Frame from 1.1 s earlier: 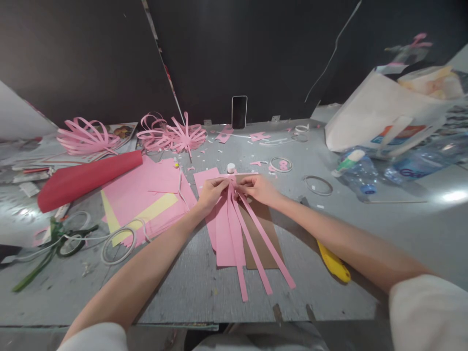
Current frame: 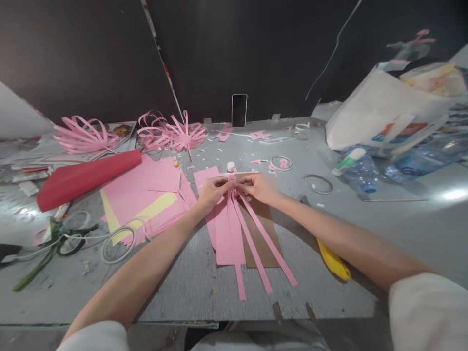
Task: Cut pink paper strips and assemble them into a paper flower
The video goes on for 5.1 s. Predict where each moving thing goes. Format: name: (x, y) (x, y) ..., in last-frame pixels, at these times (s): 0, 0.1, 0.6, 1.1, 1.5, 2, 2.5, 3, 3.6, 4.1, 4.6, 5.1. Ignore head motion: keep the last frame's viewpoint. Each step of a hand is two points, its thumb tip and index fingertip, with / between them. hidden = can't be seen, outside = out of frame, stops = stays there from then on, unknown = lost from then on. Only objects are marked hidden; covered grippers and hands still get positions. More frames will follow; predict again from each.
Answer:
left hand: (236, 180)/(234, 187) (236, 180)/(234, 187) (234, 180)/(233, 185) (232, 178)/(232, 179) (230, 177)/(232, 180) (230, 177)/(232, 180) (232, 177)/(232, 185) (237, 180)/(236, 188) (239, 185)/(236, 175) (239, 191)/(240, 179) (241, 189)/(240, 181) (238, 183)/(235, 185)
right hand: (231, 186)/(236, 193) (231, 185)/(236, 192) (233, 184)/(237, 191) (236, 181)/(240, 189) (234, 185)/(242, 193) (233, 186)/(241, 194) (234, 184)/(240, 192) (234, 182)/(239, 188) (235, 179)/(242, 186) (242, 171)/(247, 178) (242, 173)/(247, 178) (237, 180)/(242, 184)

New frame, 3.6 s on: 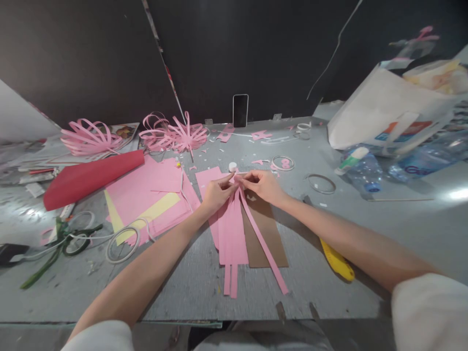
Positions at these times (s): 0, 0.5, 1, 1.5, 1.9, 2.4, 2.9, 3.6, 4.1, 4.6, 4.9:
left hand: (241, 185)/(238, 175) (241, 192)/(242, 179) (243, 190)/(242, 181) (240, 184)/(237, 186) (240, 183)/(237, 186) (239, 184)/(237, 187) (239, 184)/(236, 186) (239, 182)/(237, 184) (238, 180)/(235, 185) (235, 178)/(235, 181) (239, 181)/(236, 184)
right hand: (238, 179)/(244, 186) (244, 171)/(249, 178) (244, 173)/(249, 178) (239, 181)/(244, 184) (237, 183)/(241, 185) (238, 181)/(242, 187) (238, 180)/(242, 184) (239, 180)/(243, 184) (237, 184)/(241, 188) (237, 186)/(246, 191) (237, 187)/(247, 193)

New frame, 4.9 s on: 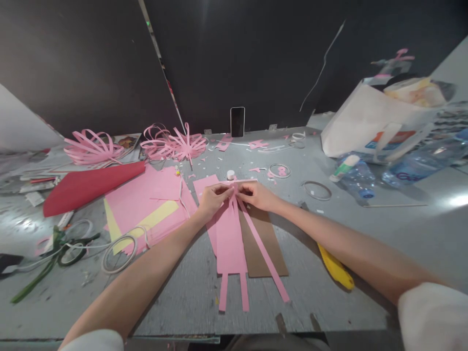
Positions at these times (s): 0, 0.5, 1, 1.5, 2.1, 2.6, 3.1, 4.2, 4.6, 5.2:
fan of joined pink paper strips: (238, 220) (238, 220) (238, 220) (223, 215) (207, 197) (202, 216) (200, 196) stops
brown cardboard rectangle: (262, 237) (262, 237) (262, 237) (262, 237) (262, 237) (262, 237) (259, 226) (253, 227) stops
left hand: (236, 188)/(234, 191) (235, 188)/(233, 189) (234, 187)/(233, 189) (220, 185)/(216, 177) (202, 175)/(205, 169) (211, 186)/(217, 180) (264, 242)/(281, 231) (245, 217)/(254, 210) (247, 220)/(255, 214) (247, 220)/(256, 214)
right hand: (234, 194)/(244, 200) (236, 194)/(244, 199) (238, 194)/(244, 199) (239, 189)/(239, 196) (239, 190)/(241, 197) (239, 189)/(240, 196) (273, 172)/(272, 180) (267, 206)/(255, 199) stops

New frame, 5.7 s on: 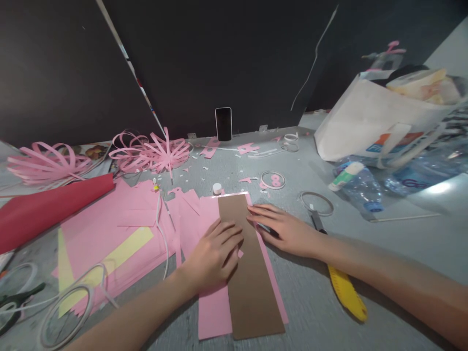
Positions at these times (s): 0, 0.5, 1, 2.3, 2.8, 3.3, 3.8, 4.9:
yellow utility knife: (339, 278) (339, 278) (339, 278) (339, 278) (339, 278) (328, 255) (278, 230) (271, 226)
left hand: (236, 250)/(247, 239) (236, 250)/(247, 240) (235, 250)/(248, 240) (247, 278)/(267, 263) (250, 274)/(268, 262) (252, 269)/(266, 258) (249, 266)/(259, 245) (249, 263)/(251, 237)
right hand: (259, 231)/(244, 220) (260, 230)/(244, 219) (260, 230)/(244, 219) (260, 228)/(246, 220) (320, 239)/(309, 224) (327, 273)/(319, 244) (277, 236)/(266, 214) (261, 226)/(258, 211)

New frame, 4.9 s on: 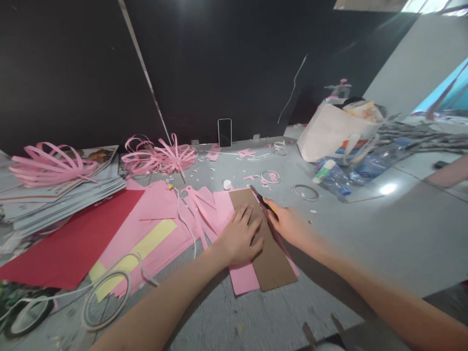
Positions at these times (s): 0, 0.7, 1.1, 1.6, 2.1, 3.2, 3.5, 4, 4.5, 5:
yellow utility knife: (274, 214) (273, 216) (274, 216) (276, 218) (277, 221) (277, 218) (277, 218) (278, 221) (281, 226) (289, 238)
left hand: (263, 240)/(261, 220) (264, 241)/(262, 221) (263, 241)/(261, 221) (263, 241)/(261, 220) (263, 240)/(261, 221) (259, 227)/(260, 218) (256, 223)/(256, 219) stops
right hand: (269, 211)/(263, 201) (269, 213)/(263, 203) (272, 214)/(264, 204) (272, 218)/(266, 206) (273, 222)/(266, 210) (271, 217)/(265, 207) (272, 217)/(265, 207) (274, 220)/(267, 210) (276, 224)/(268, 216) (281, 234)/(273, 224)

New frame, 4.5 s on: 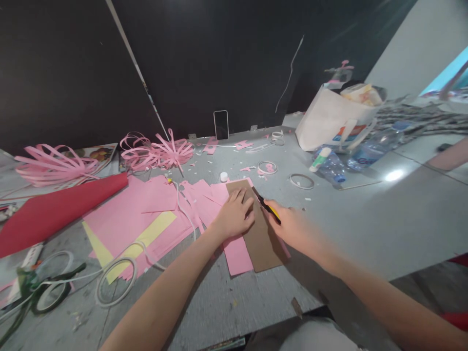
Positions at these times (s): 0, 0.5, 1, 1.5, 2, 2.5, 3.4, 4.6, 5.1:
yellow utility knife: (275, 214) (282, 224) (298, 252) (318, 281) (335, 313) (322, 265) (307, 211) (308, 217) (308, 217)
right hand: (270, 212)/(263, 205) (275, 222)/(268, 212) (292, 247)/(280, 232) (314, 278)/(292, 255) (338, 314)/(305, 280) unknown

